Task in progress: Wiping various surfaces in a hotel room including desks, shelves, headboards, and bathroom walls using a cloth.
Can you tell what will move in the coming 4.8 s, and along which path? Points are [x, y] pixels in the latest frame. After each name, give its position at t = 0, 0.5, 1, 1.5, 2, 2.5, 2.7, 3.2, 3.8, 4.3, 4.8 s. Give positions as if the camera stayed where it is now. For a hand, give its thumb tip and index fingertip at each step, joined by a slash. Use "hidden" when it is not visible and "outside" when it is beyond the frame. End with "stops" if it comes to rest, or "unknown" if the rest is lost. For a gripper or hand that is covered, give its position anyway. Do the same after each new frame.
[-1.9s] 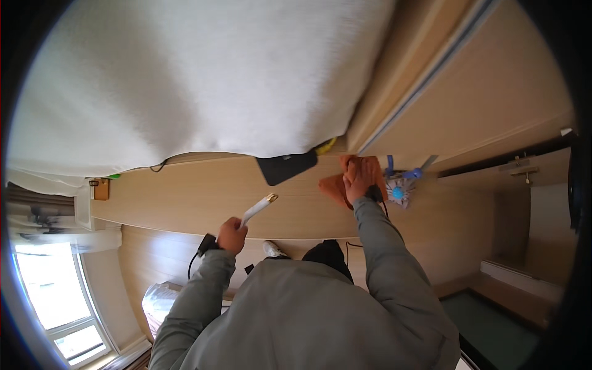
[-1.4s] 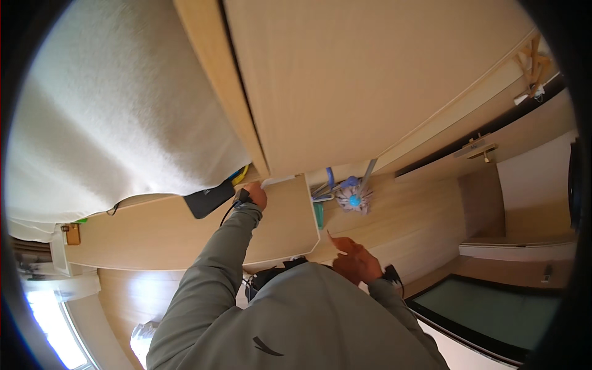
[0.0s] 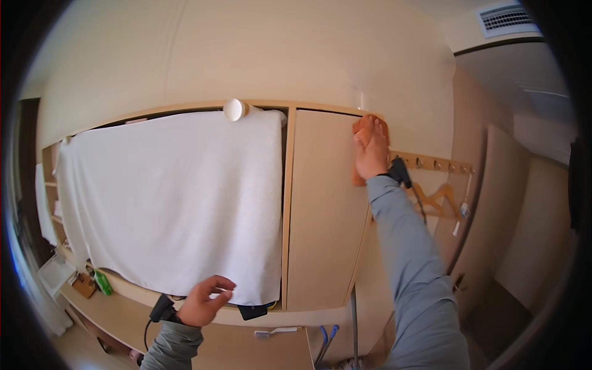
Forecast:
orange cloth: [366, 143] [303, 178] [316, 307] [356, 183] [372, 133] [355, 227] [352, 252] [339, 303] [350, 265] [265, 275] outside
left hand: [230, 293]/[231, 288] [299, 303]/[297, 301] [301, 308]/[297, 306] [302, 302]/[300, 300] [292, 315]/[292, 314] [318, 317]/[317, 318] [328, 319]/[327, 320] [331, 329]/[330, 329] [292, 344]/[292, 343] [196, 368]/[200, 369] outside
right hand: [356, 136]/[371, 117] [280, 203]/[278, 172] [314, 325]/[298, 315] [341, 201]/[347, 173] [380, 122]/[364, 122] [364, 217]/[347, 215] [359, 246]/[345, 245] [344, 297]/[335, 295] [360, 253]/[355, 248] [273, 273]/[268, 263] [149, 367]/[145, 365]

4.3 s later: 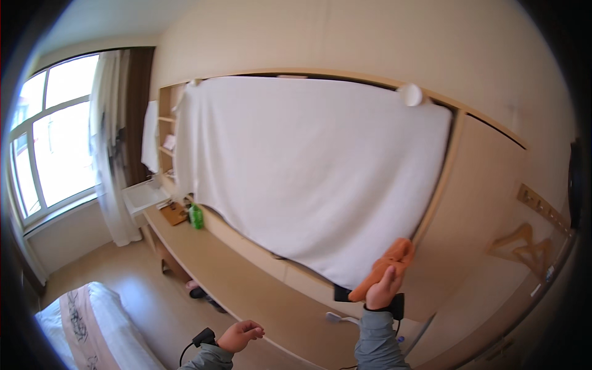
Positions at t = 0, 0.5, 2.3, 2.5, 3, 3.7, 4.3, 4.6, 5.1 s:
orange cloth: [384, 266] [214, 321] [128, 192] [130, 189] [157, 175] [165, 150] [165, 107] [162, 94] [176, 112]
left hand: [259, 328]/[262, 330] [202, 327]/[204, 320] [123, 189]/[131, 188] [122, 183]/[131, 182] [151, 174]/[159, 173] [163, 154]/[166, 151] [166, 102]/[171, 101] [162, 92]/[167, 90] [174, 114]/[177, 114]
right hand: [394, 268]/[390, 256] [211, 310]/[207, 307] [131, 181]/[131, 182] [136, 179]/[137, 180] [162, 178]/[163, 181] [163, 161]/[166, 164] [160, 152]/[165, 154] [164, 153]/[170, 156] [171, 158]/[176, 160]

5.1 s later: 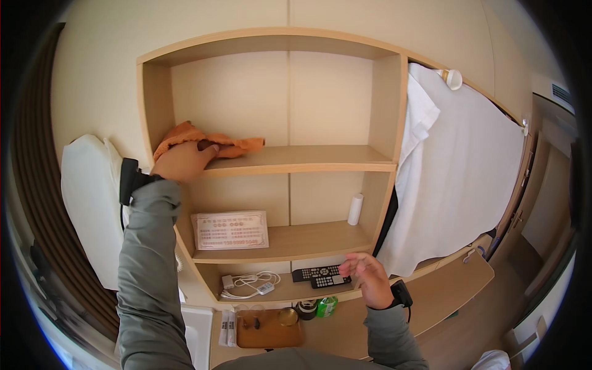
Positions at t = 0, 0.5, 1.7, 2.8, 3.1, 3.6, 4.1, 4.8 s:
orange cloth: [204, 142] [348, 146] [162, 246] [315, 236] [330, 234] [223, 240] [199, 319] [204, 343]
pink printed sign card: [231, 230] [231, 230] [229, 232] [397, 272] [405, 277] [339, 257] [247, 229] [230, 230]
left hand: [212, 147]/[202, 146] [349, 154]/[344, 153] [164, 229]/[163, 218] [335, 238]/[323, 225] [349, 240]/[338, 226] [235, 244]/[234, 235] [196, 317]/[199, 309] [199, 342]/[204, 336]
right hand: [359, 263]/[347, 258] [392, 269]/[379, 263] [251, 225]/[258, 215] [437, 271]/[438, 262] [447, 276]/[447, 266] [389, 244]/[386, 236] [273, 220]/[280, 207] [240, 301]/[237, 277]

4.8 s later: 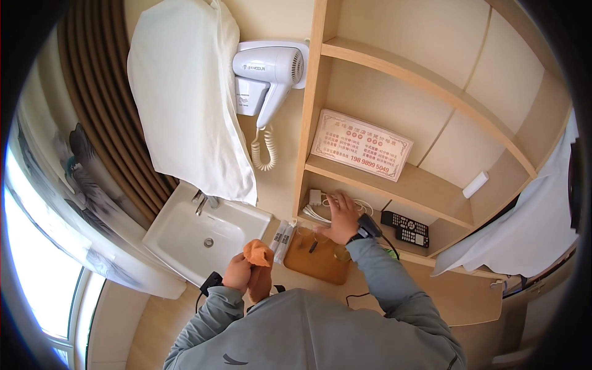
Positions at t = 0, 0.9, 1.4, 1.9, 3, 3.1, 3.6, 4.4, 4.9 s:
orange cloth: [259, 259] [330, 225] [353, 215] [344, 208] [289, 265] [291, 265] [321, 268] [382, 245] [396, 241]
white power cord with controller: [331, 207] [341, 224] [396, 275] [402, 274] [340, 211] stops
pair of black remote controls: [407, 228] [407, 228] [407, 228] [407, 228] [407, 228] [407, 228] [394, 232] [399, 275] [420, 292]
left hand: [254, 256]/[261, 251] [316, 221]/[319, 205] [359, 216]/[352, 203] [352, 217]/[343, 199] [282, 267]/[288, 262] [285, 267]/[290, 262] [317, 269]/[320, 262] [380, 246]/[383, 226] [415, 245]/[417, 229]
right hand: [319, 223]/[328, 196] [346, 235]/[353, 225] [394, 283]/[398, 282] [399, 280]/[402, 281] [390, 234]/[407, 218] [391, 237]/[409, 220] [392, 252]/[408, 223] [394, 288]/[398, 281] [415, 306]/[413, 299]

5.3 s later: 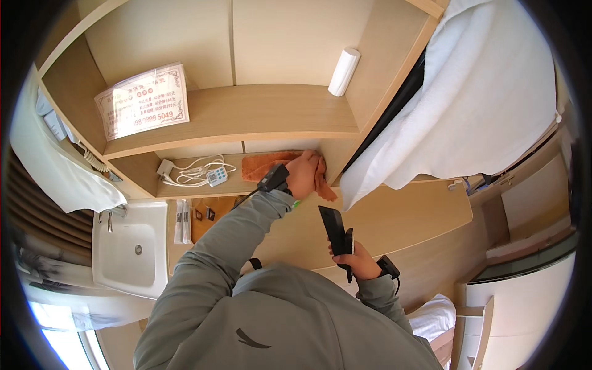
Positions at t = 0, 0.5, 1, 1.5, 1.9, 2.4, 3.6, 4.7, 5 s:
orange cloth: [289, 170] [274, 228] [211, 236] [203, 245] [204, 247] [206, 261] [289, 290] [465, 298] [483, 283]
pair of black remote controls: [339, 238] [326, 211] [278, 167] [278, 166] [280, 161] [283, 160] [283, 160] hidden hidden
left hand: [318, 176]/[321, 162] [268, 226]/[272, 215] [201, 234]/[201, 226] [192, 242]/[192, 236] [193, 245]/[193, 239] [196, 260]/[194, 252] [301, 280]/[308, 273] [460, 280]/[462, 277] [481, 262]/[483, 260]
right hand: [337, 260]/[331, 242] [323, 233]/[320, 219] [290, 181]/[292, 160] [281, 186]/[284, 158] [281, 179]/[283, 153] [284, 181]/[290, 154] outside [475, 307]/[471, 304] [490, 296]/[487, 293]

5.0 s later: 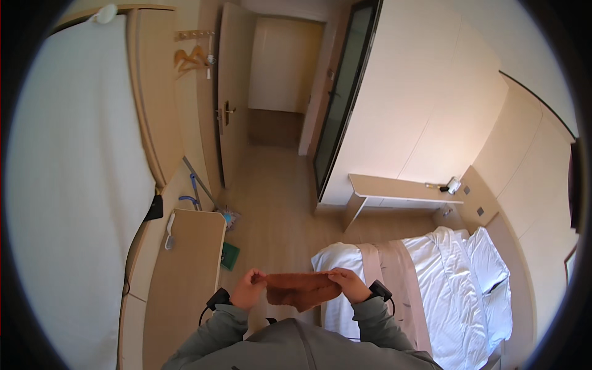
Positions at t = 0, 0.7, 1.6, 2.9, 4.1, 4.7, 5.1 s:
orange cloth: [301, 289] [324, 204] [366, 179] [370, 194] [375, 201] [355, 198] [378, 195]
left hand: [264, 283]/[263, 277] [293, 198]/[293, 198] [355, 165]/[355, 167] [318, 174]/[315, 176] [354, 176]/[351, 179] stops
right hand: [331, 276]/[324, 276] [351, 194]/[347, 197] [383, 192]/[383, 192] [362, 190]/[369, 189] [371, 201]/[374, 198] [350, 199]/[351, 193] [375, 196]/[375, 190]

